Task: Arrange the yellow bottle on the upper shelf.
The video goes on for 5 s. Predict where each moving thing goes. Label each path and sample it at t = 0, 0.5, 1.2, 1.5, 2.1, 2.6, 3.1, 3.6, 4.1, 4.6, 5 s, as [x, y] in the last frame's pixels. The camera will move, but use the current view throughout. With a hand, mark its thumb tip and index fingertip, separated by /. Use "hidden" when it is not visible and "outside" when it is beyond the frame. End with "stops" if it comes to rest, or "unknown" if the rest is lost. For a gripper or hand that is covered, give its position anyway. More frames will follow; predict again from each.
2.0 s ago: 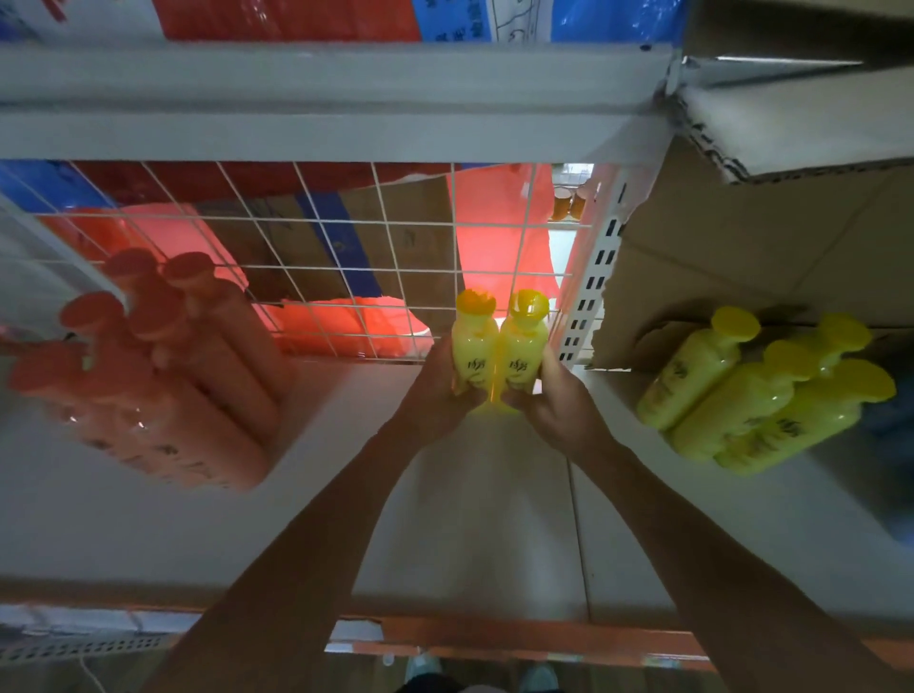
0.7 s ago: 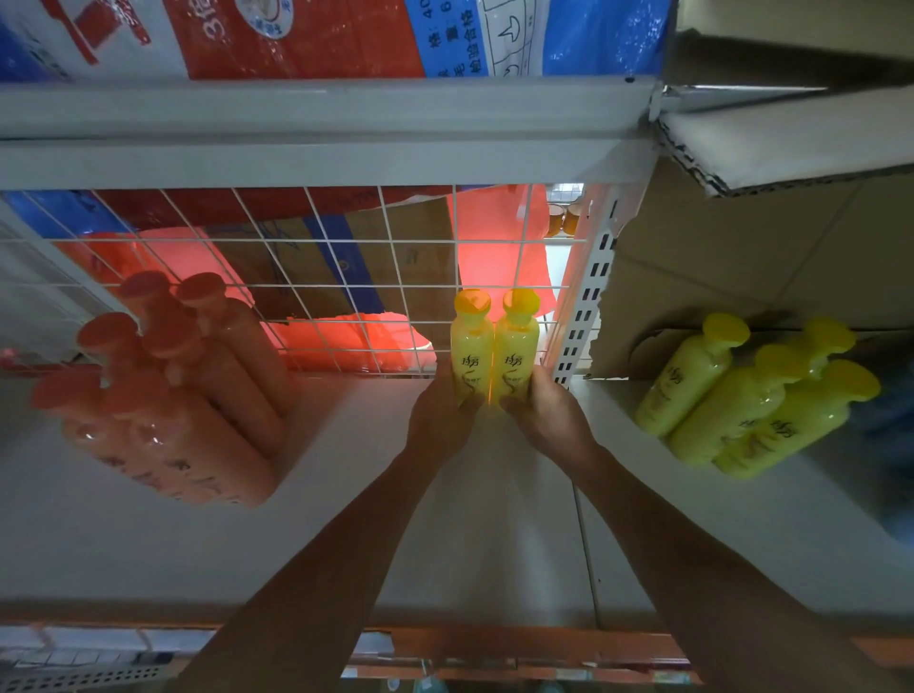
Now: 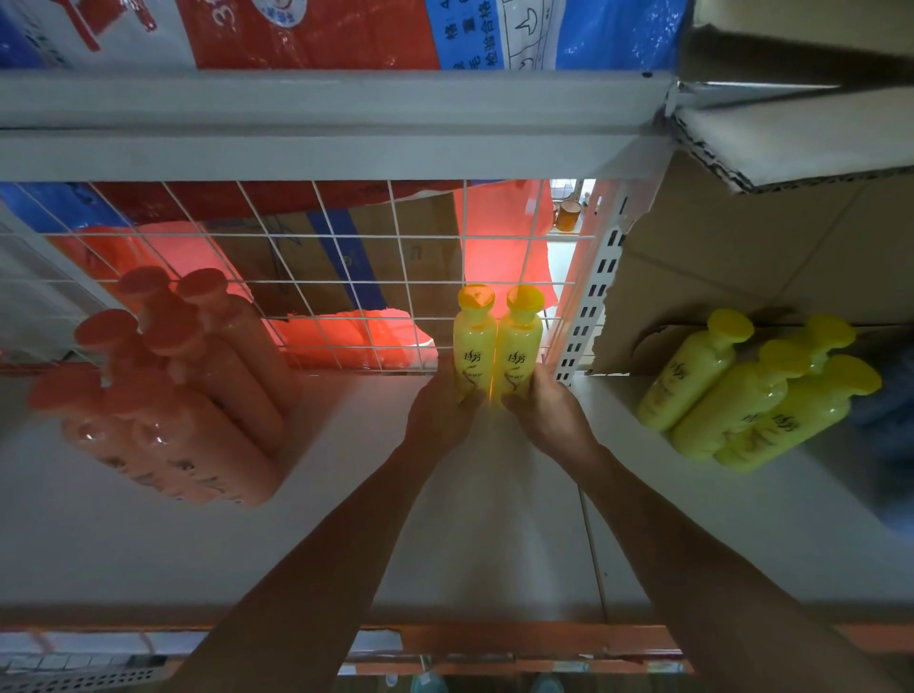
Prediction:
yellow bottle: [474, 343] [483, 325] stops
yellow bottle: [518, 343] [531, 327] stops
yellow bottle: [735, 402] [735, 402] [735, 402] [735, 402] [737, 408] [686, 434] [501, 421] [481, 403] [474, 386] [476, 380] [477, 378]
yellow bottle: [794, 416] [794, 416] [794, 416] [797, 410] [798, 424] [740, 432] [562, 418] [536, 406] [522, 386] stops
left hand: [481, 389]/[463, 359] [517, 441]/[511, 419] [716, 428]/[680, 363] [694, 416]/[658, 384] [745, 448]/[703, 413] [693, 478]/[673, 427] [523, 459]/[495, 422] [504, 449]/[473, 408] [491, 431]/[467, 401] [488, 424]/[463, 396] [490, 423]/[464, 394]
right hand: [507, 397]/[520, 375] [556, 435]/[556, 406] [769, 461]/[805, 463] [753, 440]/[790, 424] [751, 453]/[779, 418] [692, 474]/[707, 416] [528, 466]/[548, 408] [516, 454]/[530, 423] [506, 429]/[525, 411] stops

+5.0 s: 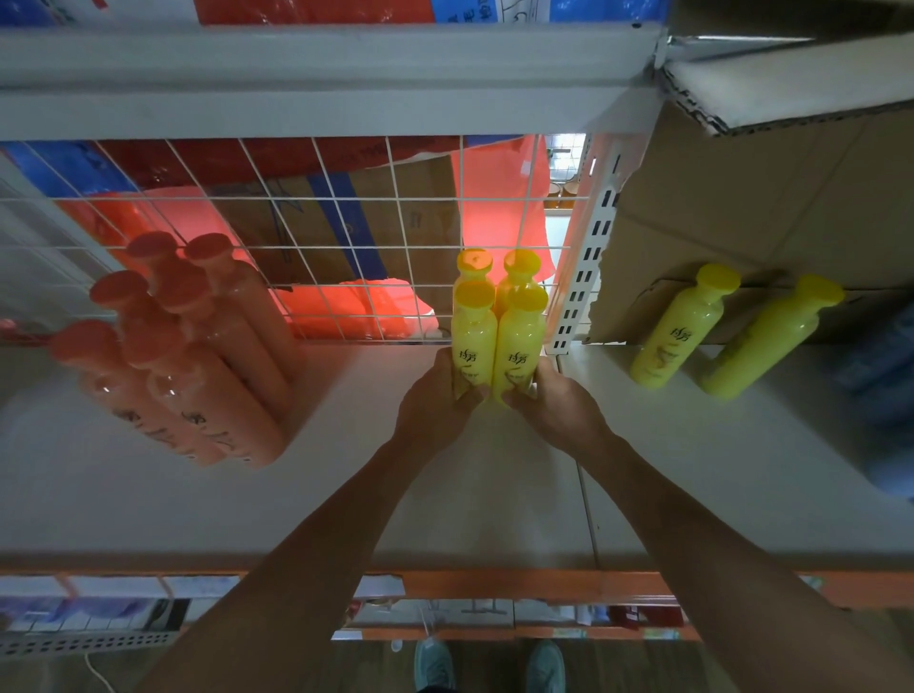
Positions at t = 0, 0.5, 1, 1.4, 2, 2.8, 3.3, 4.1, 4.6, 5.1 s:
yellow bottle: [474, 339] [484, 321] stops
yellow bottle: [518, 343] [527, 324] stops
yellow bottle: [681, 327] [681, 327] [681, 327] [681, 324] [609, 381] [495, 390] [479, 382] [474, 376] stops
yellow bottle: [767, 339] [767, 339] [767, 339] [766, 336] [660, 382] [547, 387] [531, 380] [523, 379] stops
left hand: [488, 386]/[464, 359] [505, 417]/[486, 405] [665, 384]/[641, 329] [683, 362]/[652, 322] [621, 418]/[597, 371] [520, 436]/[493, 395] [496, 429]/[471, 391] [490, 425]/[466, 393] stops
right hand: [505, 391]/[524, 372] [531, 410]/[544, 375] [733, 411]/[746, 395] [734, 383]/[754, 358] [628, 438]/[631, 405] [523, 436]/[533, 405] [500, 428]/[526, 398] [496, 426]/[518, 405] [502, 423]/[521, 403] [505, 423]/[534, 403]

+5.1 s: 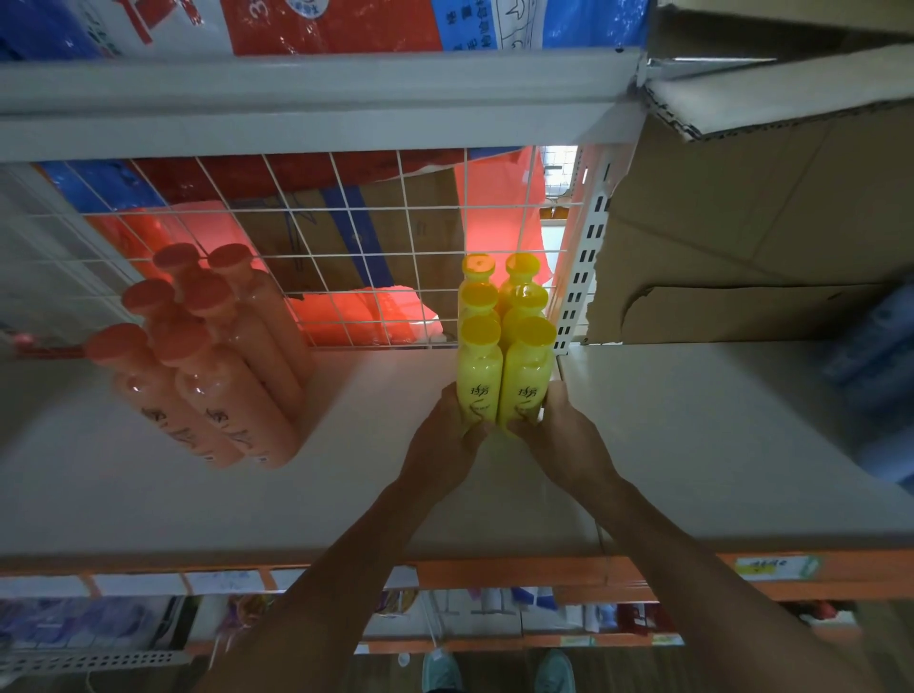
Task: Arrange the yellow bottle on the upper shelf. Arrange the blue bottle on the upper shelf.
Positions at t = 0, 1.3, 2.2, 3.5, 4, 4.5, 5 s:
blue bottle: outside outside outside outside [771, 385] [775, 387] [756, 361]
blue bottle: outside outside outside outside [851, 407] [836, 404] [787, 362]
left hand: [491, 421]/[470, 389] [499, 471]/[460, 441] [688, 495]/[682, 445] outside/[911, 409] [780, 424]/[764, 376] [784, 430]/[763, 387] [772, 406]/[776, 369]
right hand: [511, 418]/[537, 399] [544, 444]/[559, 401] [747, 506]/[770, 460] outside [799, 442]/[829, 420] [789, 447]/[805, 418] [742, 403]/[754, 374]

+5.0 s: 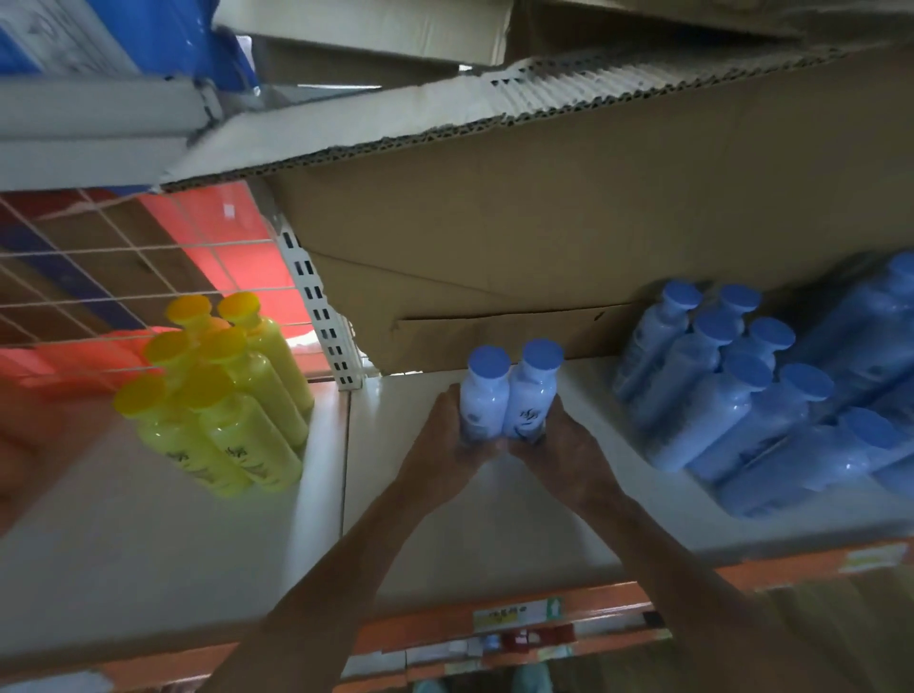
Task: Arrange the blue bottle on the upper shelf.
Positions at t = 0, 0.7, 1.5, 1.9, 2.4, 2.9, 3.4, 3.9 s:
blue bottle: [484, 397] [458, 365] [451, 354] [451, 345] [452, 347] [451, 352] [456, 339] [456, 339]
blue bottle: [531, 393] [500, 353] [497, 352] [495, 346] [496, 345] [495, 350] [501, 338] [501, 338]
blue bottle: [706, 414] [706, 414] [706, 414] [706, 414] [706, 414] [706, 414] [706, 414] [735, 414]
left hand: [511, 442]/[507, 404] [475, 408]/[444, 364] [465, 397]/[449, 360] [467, 386]/[446, 348] [470, 386]/[445, 351] [462, 406]/[437, 366] [585, 453]/[593, 433] [729, 460]/[684, 414]
right hand: [501, 436]/[520, 402] [475, 403]/[492, 364] [480, 403]/[492, 361] [479, 398]/[492, 367] [481, 394]/[493, 361] [496, 415]/[507, 380] [623, 485]/[618, 455] [771, 519]/[815, 500]

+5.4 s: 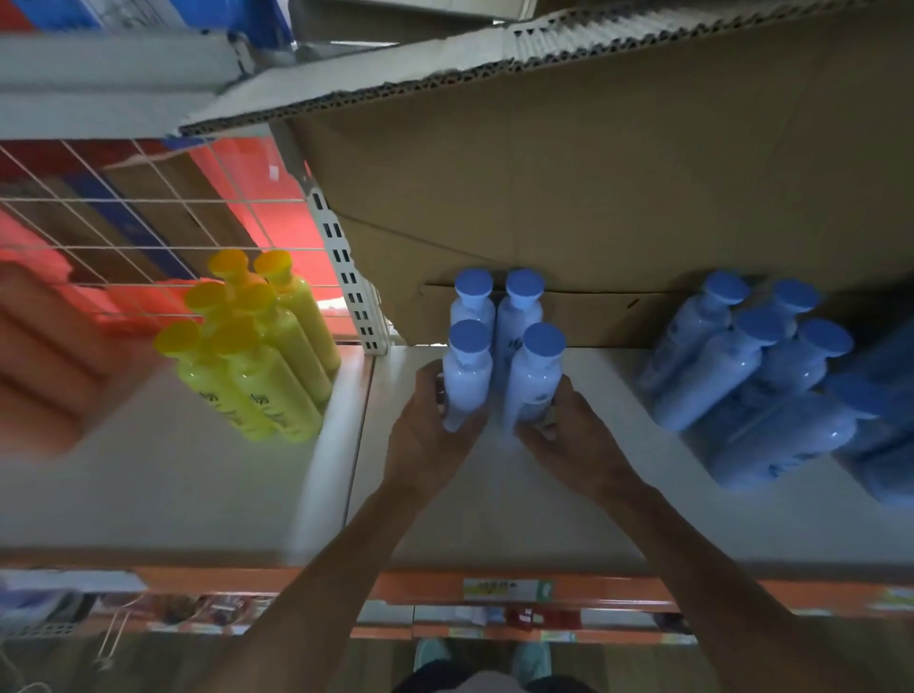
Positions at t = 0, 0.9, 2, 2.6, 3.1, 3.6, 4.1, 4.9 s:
blue bottle: [466, 374] [471, 381] [474, 379] [471, 368] [473, 359] [472, 361] [470, 365] [478, 351]
blue bottle: [531, 380] [530, 384] [524, 384] [517, 373] [519, 363] [519, 364] [516, 369] [526, 355]
left hand: [486, 410]/[450, 374] [470, 428]/[465, 388] [474, 430]/[465, 384] [479, 417]/[458, 374] [478, 412]/[460, 372] [480, 413]/[459, 379] [472, 434]/[451, 387] [681, 448]/[662, 392]
right hand: [515, 425]/[534, 385] [516, 434]/[532, 400] [515, 433]/[529, 400] [502, 420]/[524, 391] [506, 413]/[533, 396] [510, 417]/[536, 400] [513, 427]/[534, 402] [777, 520]/[808, 500]

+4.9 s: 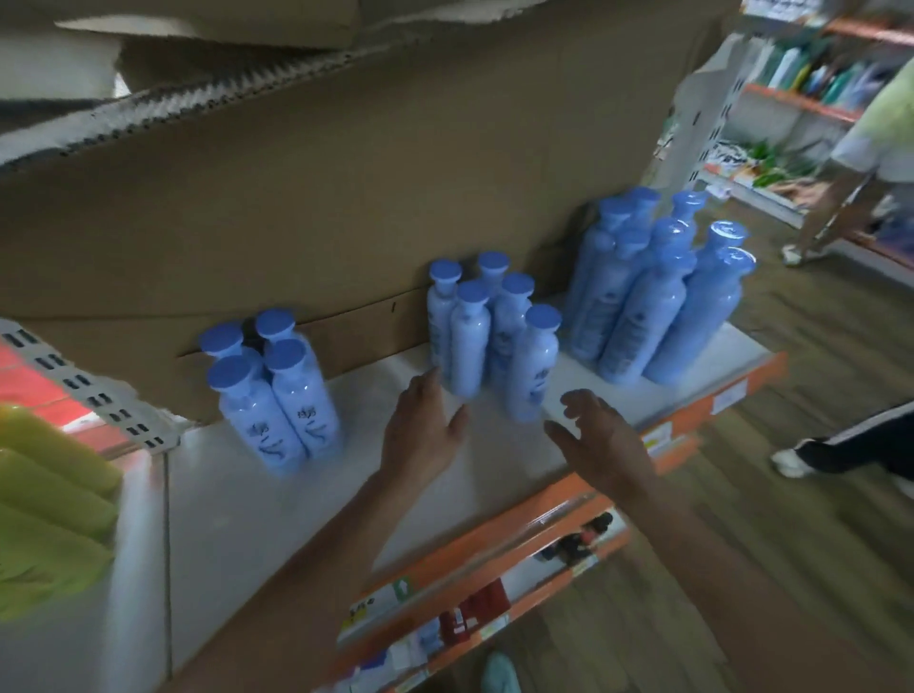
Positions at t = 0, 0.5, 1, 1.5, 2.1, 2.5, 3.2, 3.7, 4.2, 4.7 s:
blue bottle: [467, 340] [471, 329] [378, 418] [261, 460] [265, 468] [262, 468] [276, 465] [276, 471] [281, 451] [280, 446]
blue bottle: [531, 364] [533, 358] [431, 393] [322, 440] [336, 440] [332, 440] [336, 440] [336, 440] [326, 435] [321, 430]
left hand: [466, 408]/[439, 370] [493, 355]/[464, 351] [402, 451]/[368, 425] [288, 504]/[252, 472] [300, 504]/[265, 480] [301, 514]/[263, 480] [315, 501]/[269, 482] [317, 508]/[278, 481] [305, 503]/[274, 474] [306, 495]/[273, 472]
right hand: [549, 430]/[563, 406] [514, 401]/[540, 375] [419, 439]/[441, 407] [320, 489]/[340, 448] [334, 494]/[354, 445] [334, 494]/[352, 450] [340, 499]/[354, 459] [340, 498]/[359, 461] [332, 485]/[355, 453] [322, 481]/[353, 453]

